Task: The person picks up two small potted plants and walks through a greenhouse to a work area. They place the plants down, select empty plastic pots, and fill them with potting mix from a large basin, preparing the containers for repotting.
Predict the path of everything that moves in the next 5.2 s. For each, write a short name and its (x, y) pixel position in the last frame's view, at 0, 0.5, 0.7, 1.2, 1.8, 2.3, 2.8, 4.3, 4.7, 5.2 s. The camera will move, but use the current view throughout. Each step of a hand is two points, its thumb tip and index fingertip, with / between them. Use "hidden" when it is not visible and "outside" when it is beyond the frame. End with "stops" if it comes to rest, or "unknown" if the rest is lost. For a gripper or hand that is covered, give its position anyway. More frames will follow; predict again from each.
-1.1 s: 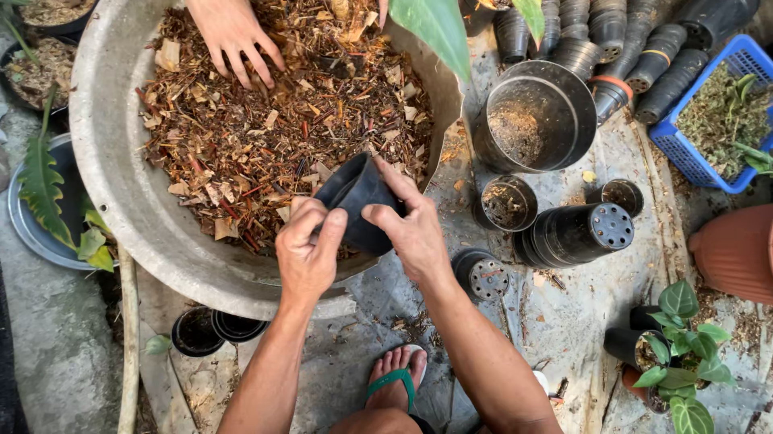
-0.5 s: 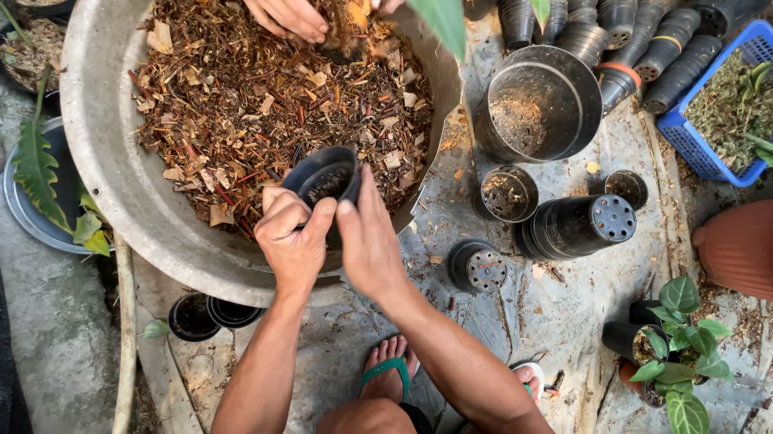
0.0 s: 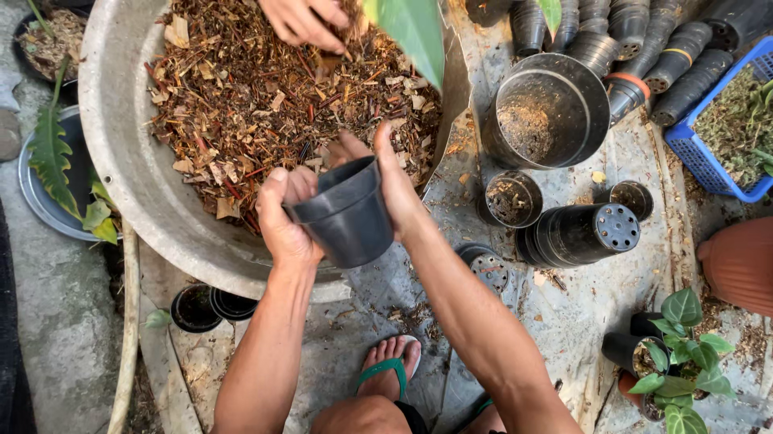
small black plastic pot: (345, 213) (321, 216) (320, 215) (323, 213) (335, 197) (338, 181) (343, 172) (330, 150) (342, 160) (329, 153)
left hand: (276, 172)/(289, 206) (280, 159)/(306, 174) (284, 159)/(306, 172) (288, 173)/(309, 167) (280, 180)/(313, 179) (281, 179)/(311, 168) (294, 188)/(319, 174) (281, 182)/(301, 159) (294, 189)/(321, 167) (293, 186)/(319, 169)
right hand: (389, 127)/(346, 133) (338, 199)/(331, 154) (360, 211)/(346, 161) (372, 215)/(356, 160) (380, 194)/(374, 163) (374, 184)/(371, 147) (384, 177)/(383, 147) (364, 177)/(399, 125) (376, 190)/(375, 143) (349, 207)/(382, 145)

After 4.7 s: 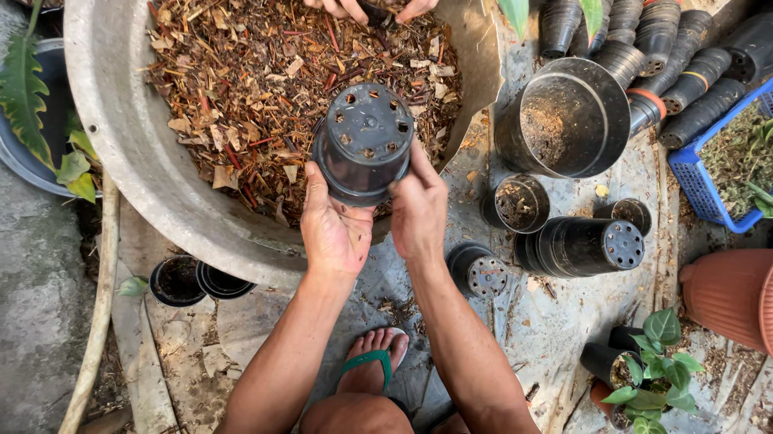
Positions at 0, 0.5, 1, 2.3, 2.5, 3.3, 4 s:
small black plastic pot: (364, 142) (350, 133) (354, 183) (367, 203) (381, 163) (390, 222) (384, 233)
left hand: (309, 167)/(339, 147) (305, 163)/(337, 148) (306, 168)/(330, 162) (337, 157)/(340, 154) (370, 238)/(334, 123) (370, 276)/(378, 163) (356, 274)/(388, 175)
right hand: (396, 179)/(401, 129) (367, 194)/(407, 132) (411, 195)/(399, 184) (377, 205)/(387, 196) (379, 234)/(388, 207) (395, 179)/(397, 142) (424, 215)/(379, 200)

